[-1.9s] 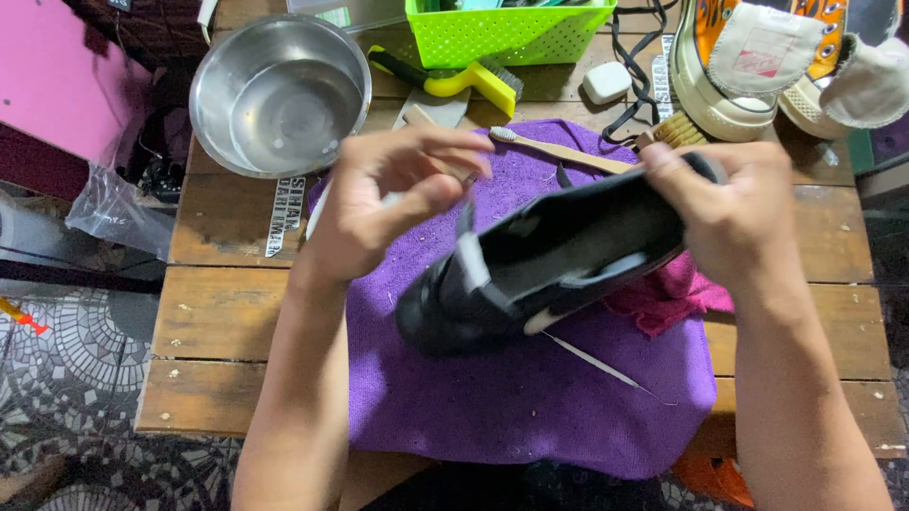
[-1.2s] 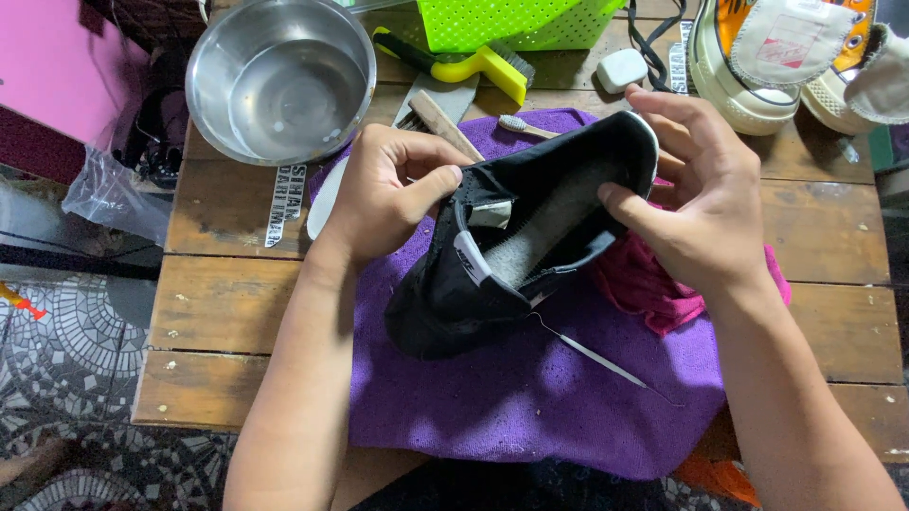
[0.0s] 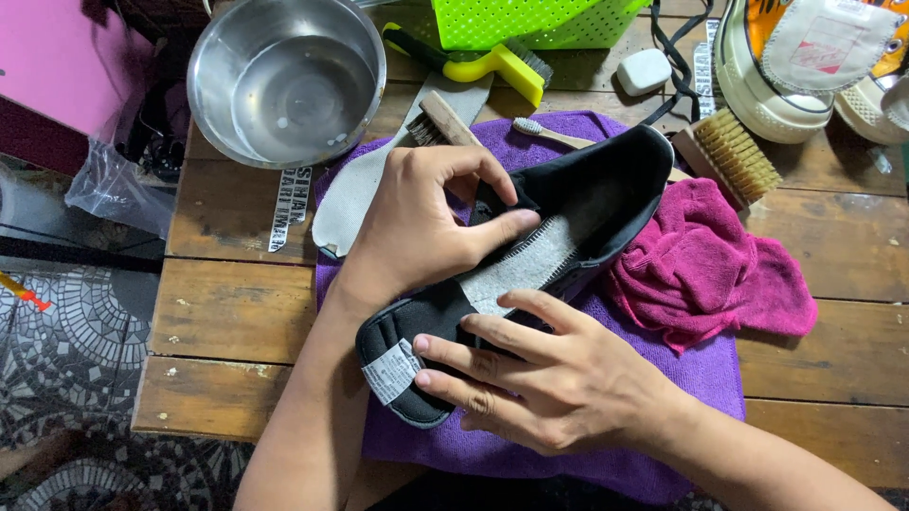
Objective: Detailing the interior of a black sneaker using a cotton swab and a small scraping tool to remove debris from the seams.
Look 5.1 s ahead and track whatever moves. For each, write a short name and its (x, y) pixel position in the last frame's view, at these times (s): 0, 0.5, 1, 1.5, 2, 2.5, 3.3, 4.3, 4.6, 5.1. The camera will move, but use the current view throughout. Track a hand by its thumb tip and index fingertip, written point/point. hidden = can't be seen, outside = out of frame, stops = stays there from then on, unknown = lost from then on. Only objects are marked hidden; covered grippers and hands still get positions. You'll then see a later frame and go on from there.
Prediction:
thin metal scraping pick: (622, 382) (622, 382) (622, 382) (622, 382) (635, 387) (641, 137) (636, 119) stops
left hand: (538, 218)/(510, 210) (485, 195)/(509, 193) (492, 184)/(502, 160) (503, 182)/(495, 145) (493, 174)/(478, 208) (489, 172)/(509, 180) (511, 179)/(523, 188) stops
right hand: (456, 413)/(418, 377) (445, 398)/(415, 363) (457, 448)/(436, 385) (673, 303)/(676, 306) (654, 395)/(651, 396) (619, 139)/(620, 146) (583, 144)/(609, 140) (570, 144)/(596, 144) (567, 148)/(594, 149) (563, 148)/(598, 148)

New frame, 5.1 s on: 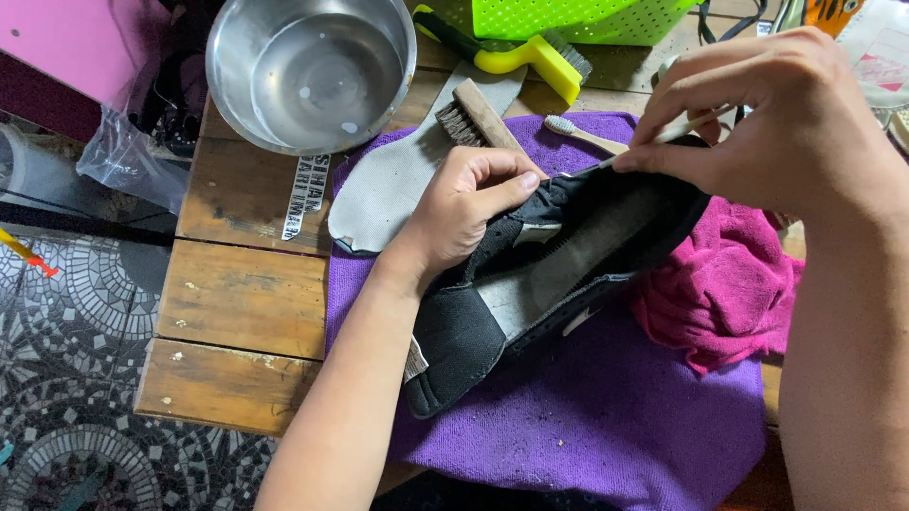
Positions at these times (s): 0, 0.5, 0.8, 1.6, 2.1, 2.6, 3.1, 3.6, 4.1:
left hand: (541, 179)/(548, 197) (544, 177)/(544, 203) (543, 178)/(539, 206) (543, 179)/(536, 206) (545, 181)/(540, 207) (545, 181)/(542, 206) (546, 179)/(535, 207) stops
right hand: (603, 155)/(642, 158) (610, 156)/(647, 159) (616, 159)/(653, 155) (619, 154)/(658, 156) (621, 152)/(668, 155) (614, 156)/(659, 157) (605, 153)/(647, 154) (614, 160)/(658, 165) (611, 156)/(651, 157)

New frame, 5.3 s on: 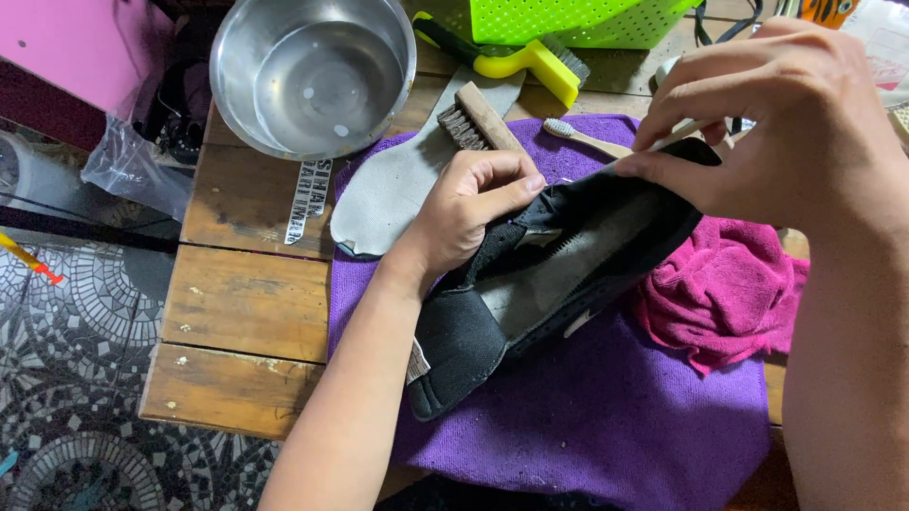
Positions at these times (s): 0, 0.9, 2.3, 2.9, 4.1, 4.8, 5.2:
thin metal scraping pick: (673, 136) (694, 133) stops
left hand: (545, 181)/(526, 208) (544, 182)/(530, 213) (543, 179)/(544, 202) (543, 178)/(526, 206) (538, 176)/(533, 209) stops
right hand: (603, 151)/(647, 162) (611, 148)/(658, 159) (614, 154)/(669, 159) (621, 156)/(657, 156) (617, 153)/(660, 147) (620, 155)/(663, 152) (625, 153)/(665, 153)

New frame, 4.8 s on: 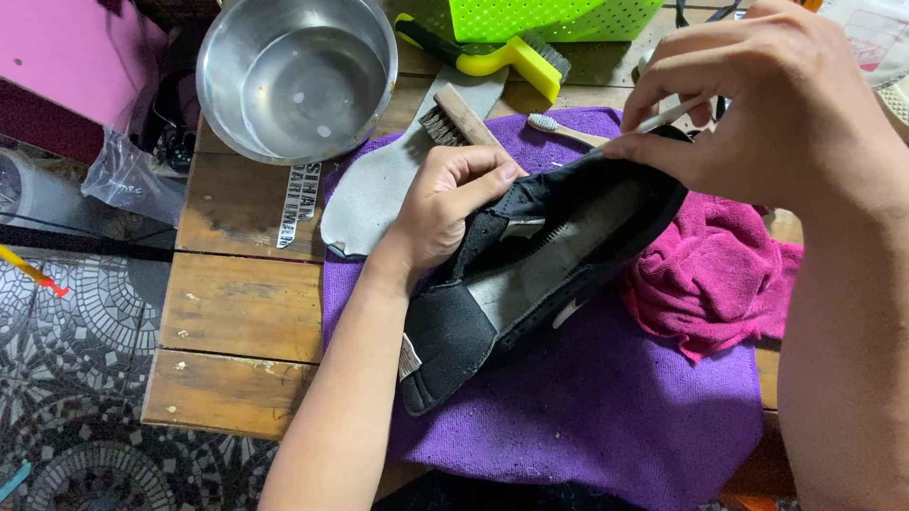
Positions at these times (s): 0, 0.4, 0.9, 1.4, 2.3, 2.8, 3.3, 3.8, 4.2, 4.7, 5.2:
thin metal scraping pick: (663, 118) (664, 119) (652, 124) (662, 122) (650, 125) (680, 160) (676, 169) (671, 150) (632, 156) (628, 164) (640, 156)
left hand: (518, 172)/(516, 202) (519, 171)/(513, 204) (518, 170)/(508, 205) (518, 169)/(506, 205) (518, 171)/(508, 204) (508, 175)/(543, 154) (499, 195)/(554, 209) (515, 169)/(533, 149) (512, 165)/(532, 140) (513, 166)/(536, 132) (515, 171)/(541, 137)
right hand: (597, 146)/(638, 141) (601, 145)/(640, 142) (590, 152)/(621, 148) (599, 148)/(636, 142) (585, 148)/(625, 146) (614, 172)/(665, 175) (605, 179)/(660, 182) (605, 161)/(659, 158) (590, 164)/(614, 145) (597, 177)/(610, 171) (601, 174)/(622, 156)

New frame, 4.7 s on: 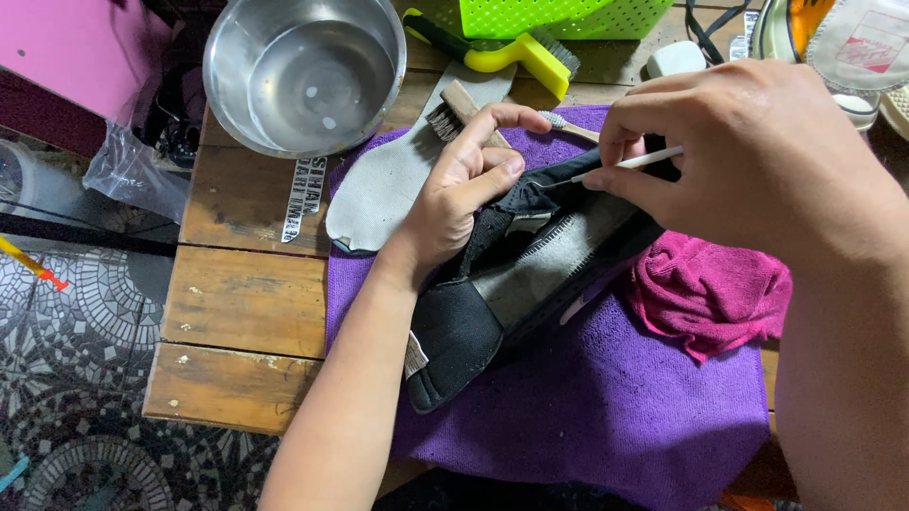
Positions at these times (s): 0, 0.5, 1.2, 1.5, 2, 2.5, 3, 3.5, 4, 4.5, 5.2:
right hand: (607, 174)/(621, 169) (611, 172)/(633, 153) (607, 175)/(630, 160) (609, 186)/(633, 178) (607, 172)/(631, 149) (608, 176)/(636, 163) (613, 176)/(636, 161) (612, 174)/(641, 161) (616, 173)/(634, 158) (603, 177)/(624, 170) (600, 180)/(615, 176)

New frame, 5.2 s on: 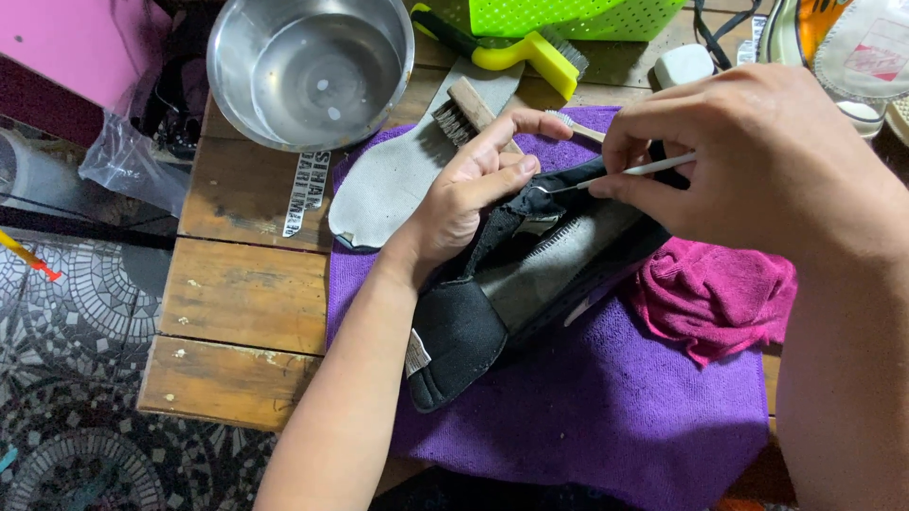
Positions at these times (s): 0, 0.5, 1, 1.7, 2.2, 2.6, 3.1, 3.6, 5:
thin metal scraping pick: (649, 169) (665, 129) (637, 141) (651, 143) (663, 134) (655, 136) (667, 149) (665, 154) (649, 132)
left hand: (540, 164)/(567, 132) (540, 159)/(568, 130) (540, 162)/(572, 132) (539, 163)/(571, 137) (535, 162)/(573, 138) (535, 163)/(574, 159) (535, 166)/(575, 159) (534, 163)/(574, 158) (527, 205)/(571, 136)
right hand: (610, 182)/(625, 178) (609, 152)/(654, 136) (586, 171)/(625, 153) (604, 162)/(648, 152) (613, 146)/(665, 142) (601, 149)/(649, 145) (624, 165)/(660, 157) (623, 176)/(658, 163) (595, 145)/(636, 135)

